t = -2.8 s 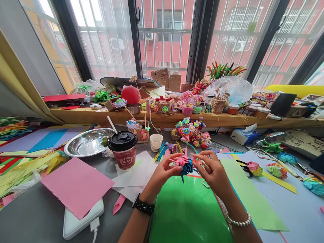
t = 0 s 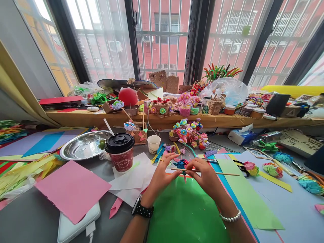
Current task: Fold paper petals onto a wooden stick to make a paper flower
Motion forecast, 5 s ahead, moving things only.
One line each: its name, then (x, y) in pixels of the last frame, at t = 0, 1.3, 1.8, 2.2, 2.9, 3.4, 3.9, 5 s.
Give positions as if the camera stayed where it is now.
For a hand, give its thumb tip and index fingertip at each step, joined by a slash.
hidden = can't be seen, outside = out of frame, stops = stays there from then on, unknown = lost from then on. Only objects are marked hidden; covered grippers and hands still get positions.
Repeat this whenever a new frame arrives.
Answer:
thin wooden stick: (205, 172) (206, 176) (202, 177) (205, 175) (204, 174) (207, 179) (208, 178) (198, 176)
left hand: (182, 172)/(181, 158) (179, 172)/(181, 172) (177, 171)/(178, 172) (178, 171)/(179, 171) (179, 170)/(179, 171) (180, 171)/(182, 173) (182, 172)/(182, 173) (165, 154)/(172, 154)
right hand: (187, 170)/(186, 173) (184, 172)/(183, 176) (184, 171)/(180, 173) (183, 171)/(178, 171) (183, 171)/(180, 172) (183, 169)/(183, 174) stops

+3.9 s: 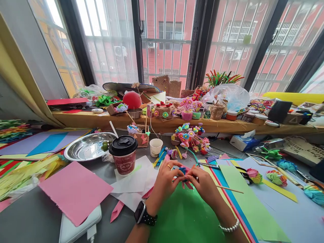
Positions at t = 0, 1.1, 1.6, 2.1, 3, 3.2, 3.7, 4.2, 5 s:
pink and blue paper flower: (183, 172) (178, 171) (179, 171) (178, 170) (177, 167) stops
thin wooden stick: (211, 184) (201, 182) (201, 181) (200, 181) (199, 181) (199, 181) (196, 181) stops
left hand: (184, 177)/(184, 178) (167, 158)/(174, 158) (177, 165)/(180, 160) (177, 166)/(180, 161) (172, 163)/(176, 154) stops
right hand: (186, 174)/(186, 181) (184, 174)/(184, 180) (184, 174)/(182, 180) (182, 175)/(181, 179) (182, 179)/(179, 178) (181, 178)/(179, 177) (180, 177)/(180, 176) (181, 178)/(180, 179) (179, 176)/(183, 181)

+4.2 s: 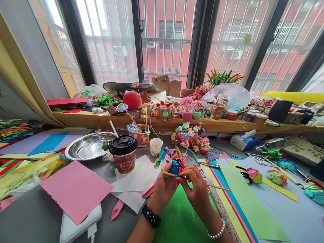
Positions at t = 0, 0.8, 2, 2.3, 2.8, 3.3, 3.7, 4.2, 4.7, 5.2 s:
right hand: (180, 177)/(179, 178) (178, 175)/(182, 180) (178, 177)/(183, 181) (178, 176)/(184, 181) (179, 176)/(184, 181) (179, 175)/(184, 181) (178, 176)/(185, 181) (179, 176)/(185, 181) (184, 173)/(189, 175) (181, 180)/(184, 160)

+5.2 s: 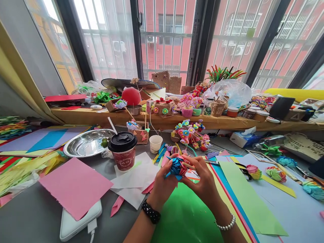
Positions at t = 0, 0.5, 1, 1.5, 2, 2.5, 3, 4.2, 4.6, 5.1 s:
pink and blue paper flower: (178, 167) (182, 166) (183, 166) (182, 169) (181, 164) (175, 157) (179, 158) (181, 166) (182, 168) (182, 179)
thin wooden stick: (193, 178) (197, 176) (199, 172) (198, 177) (196, 172) (194, 175) (197, 182) (199, 183) (192, 180) (196, 174)
left hand: (172, 161)/(177, 153) (173, 164)/(181, 152) (182, 177)/(183, 155) (183, 181)/(183, 159) (177, 168)/(181, 157) (170, 159)/(177, 160) (176, 159)/(177, 159) (183, 172)/(185, 166) (179, 167)/(183, 166) (183, 171)/(185, 174)
right hand: (181, 177)/(184, 157) (185, 174)/(186, 157) (184, 178)/(187, 156) (184, 180)/(186, 160) (187, 173)/(188, 158) (186, 173)/(184, 163) (188, 171)/(184, 168) (189, 170)/(187, 169) (187, 170)/(181, 164) (191, 172)/(187, 173)

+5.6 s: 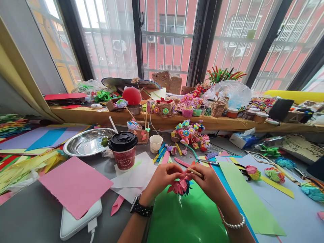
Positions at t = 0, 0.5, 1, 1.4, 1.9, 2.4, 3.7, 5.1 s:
pink and blue paper flower: (181, 186) (182, 186) (183, 186) (183, 186) (182, 186) (183, 187) (184, 168) (185, 169)
thin wooden stick: (195, 173) (195, 173) (192, 177) (192, 174) (189, 170) (188, 170) (205, 167) (202, 166)
left hand: (185, 175)/(184, 175) (185, 174)/(184, 175) (184, 173)/(183, 175) (184, 174)/(183, 175) (183, 176)/(182, 176) (183, 176)/(182, 176) (189, 175)/(187, 163) (190, 175)/(188, 166)
right hand: (188, 173)/(185, 175) (187, 174)/(185, 175) (186, 174)/(184, 174) (187, 176)/(184, 172) (186, 175)/(184, 176) (185, 175)/(184, 175) (196, 163)/(192, 160) (195, 165)/(190, 164)

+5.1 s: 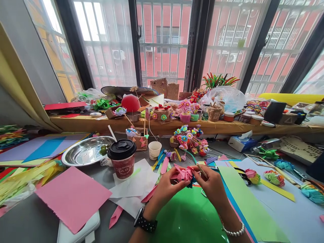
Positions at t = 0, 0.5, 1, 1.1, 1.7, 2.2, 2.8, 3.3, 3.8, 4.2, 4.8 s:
pink and blue paper flower: (184, 175) (183, 175) (182, 178) (182, 178) (187, 176) (184, 175) (184, 177) (185, 177) (185, 175) (183, 179) (182, 184)
thin wooden stick: (201, 171) (198, 176) (199, 177) (199, 177) (203, 174) (198, 172) (201, 173) (199, 173) (195, 176) (200, 183) (198, 186)
left hand: (190, 182)/(187, 172) (188, 180)/(186, 171) (189, 184)/(186, 171) (188, 182)/(186, 171) (188, 182)/(186, 169) (191, 182)/(187, 170) (191, 183)/(187, 170) (190, 182)/(188, 171) (188, 177)/(187, 169) (184, 175)/(187, 172) (180, 178)/(183, 176)
right hand: (194, 171)/(190, 170) (194, 175)/(187, 170) (192, 178)/(185, 170) (191, 176)/(186, 170) (195, 170)/(191, 169) (195, 172)/(189, 166) (193, 172)/(188, 169) (194, 172)/(189, 170) (195, 172)/(188, 167) (189, 175)/(183, 170) (187, 178)/(181, 175)

